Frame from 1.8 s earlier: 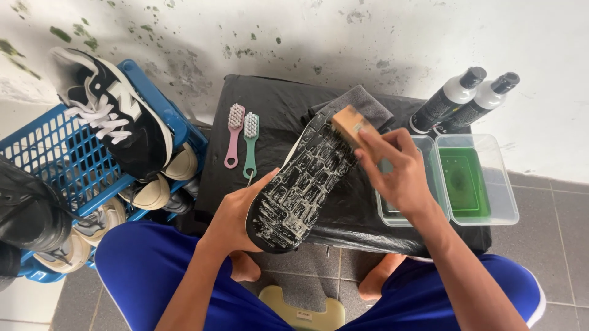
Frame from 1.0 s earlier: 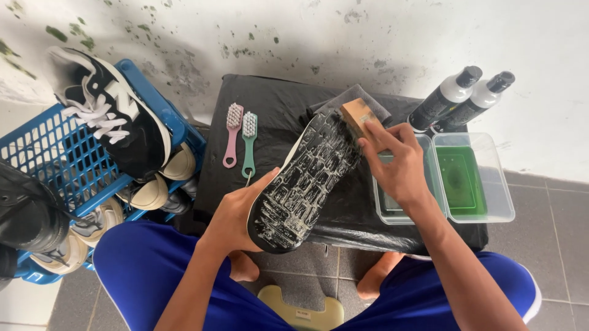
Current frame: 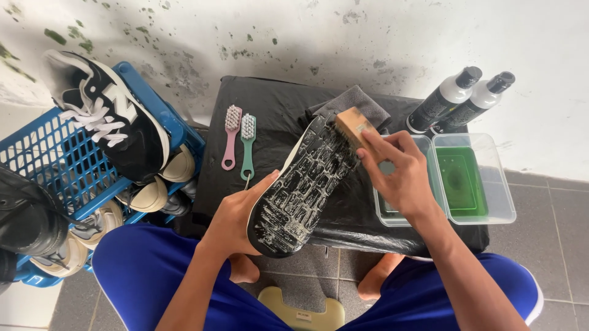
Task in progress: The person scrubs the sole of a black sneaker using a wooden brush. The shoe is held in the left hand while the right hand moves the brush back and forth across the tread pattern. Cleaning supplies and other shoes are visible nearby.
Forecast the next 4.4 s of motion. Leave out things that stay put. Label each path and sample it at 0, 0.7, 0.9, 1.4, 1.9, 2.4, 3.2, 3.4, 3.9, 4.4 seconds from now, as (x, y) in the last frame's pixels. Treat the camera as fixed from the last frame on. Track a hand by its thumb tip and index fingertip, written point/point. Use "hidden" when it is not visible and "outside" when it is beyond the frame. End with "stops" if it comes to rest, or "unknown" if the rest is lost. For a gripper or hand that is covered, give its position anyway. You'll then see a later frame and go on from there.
wooden block brush: (359, 133) (356, 134) (362, 126) (354, 124) (355, 127) (347, 129) (344, 137) (349, 133) (332, 157) (350, 136)
right hand: (358, 151)/(364, 132) (354, 152)/(360, 132) (360, 142)/(366, 124) (355, 139)/(361, 119) (356, 141)/(359, 124) (352, 147)/(355, 129) (345, 157)/(347, 137) (349, 152)/(354, 133) (333, 182)/(335, 160) (349, 156)/(353, 138)

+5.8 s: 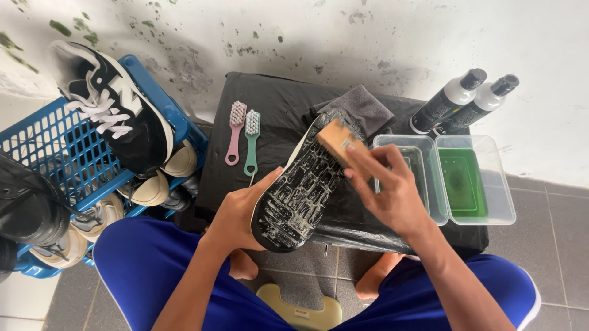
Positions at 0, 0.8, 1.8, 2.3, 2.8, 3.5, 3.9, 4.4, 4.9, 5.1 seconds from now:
wooden block brush: (344, 148) (339, 151) (343, 165) (333, 176) (348, 158) (354, 147) (354, 150) (345, 160) (341, 171) (322, 190)
right hand: (346, 169)/(347, 148) (344, 175)/(341, 152) (345, 189)/(340, 164) (339, 199)/(332, 176) (349, 180)/(349, 159) (356, 168)/(358, 147) (353, 171)/(356, 147) (347, 184)/(346, 163) (345, 197)/(343, 174) (329, 216)/(323, 196)

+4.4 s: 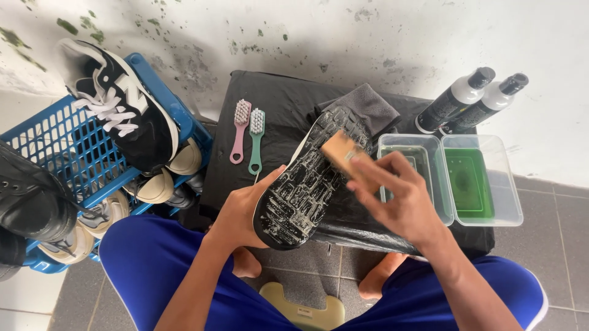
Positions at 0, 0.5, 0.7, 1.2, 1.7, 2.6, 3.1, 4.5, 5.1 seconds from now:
wooden block brush: (350, 159) (346, 170) (327, 189) (321, 187) (333, 176) (323, 183) (315, 182) (370, 150) (368, 152)
right hand: (352, 183)/(351, 162) (350, 196)/(348, 172) (333, 215)/(328, 194) (328, 212)/(321, 193) (335, 203)/(332, 179) (325, 208)/(320, 186) (316, 212)/(310, 187) (369, 170)/(371, 149) (368, 171)/(368, 150)

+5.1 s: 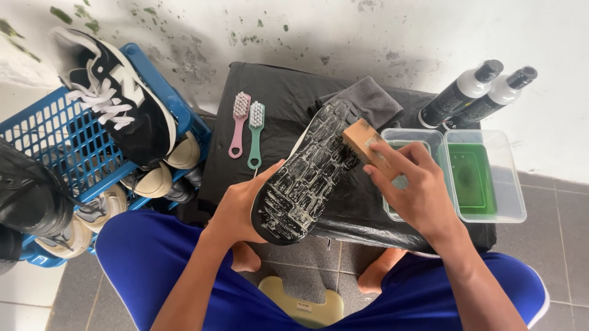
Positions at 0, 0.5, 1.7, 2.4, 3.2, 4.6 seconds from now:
wooden block brush: (370, 146) (353, 166) (340, 183) (355, 159) (368, 140) (379, 121)
right hand: (370, 166)/(371, 144) (353, 187)/(352, 163) (344, 210)/(339, 184) (354, 183)/(354, 161) (370, 157)/(368, 137) (378, 137)/(379, 119)

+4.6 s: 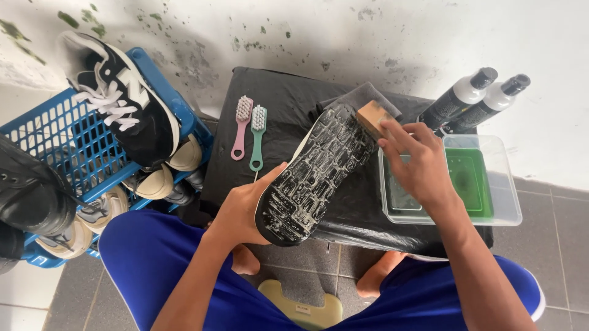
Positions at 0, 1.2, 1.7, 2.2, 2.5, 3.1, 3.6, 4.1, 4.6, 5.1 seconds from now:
black sneaker with soapy sole: (313, 175) (314, 177) (313, 178) (310, 178) (313, 180) (318, 168) (316, 165) (317, 164) (318, 165) (321, 159)
wooden block brush: (381, 124) (375, 121) (370, 130) (371, 129) (374, 139) (384, 131) (396, 135) (402, 140) (390, 133) (393, 139)
left hand: (291, 232)/(287, 163) (295, 242)/(288, 163) (296, 246)/(288, 163) (296, 245)/(287, 162) (294, 247)/(291, 166) (297, 236)/(292, 159) (290, 201)/(292, 161) (293, 203)/(291, 155) (303, 218)/(278, 159) (301, 193)/(284, 162)
right hand: (380, 139)/(381, 122) (375, 136)/(375, 116) (374, 146)/(372, 123) (372, 148)/(372, 126) (375, 158)/(377, 135) (381, 158)/(387, 133) (395, 168)/(402, 135) (399, 171)/(405, 140) (390, 161)/(393, 125) (385, 162)/(389, 131)

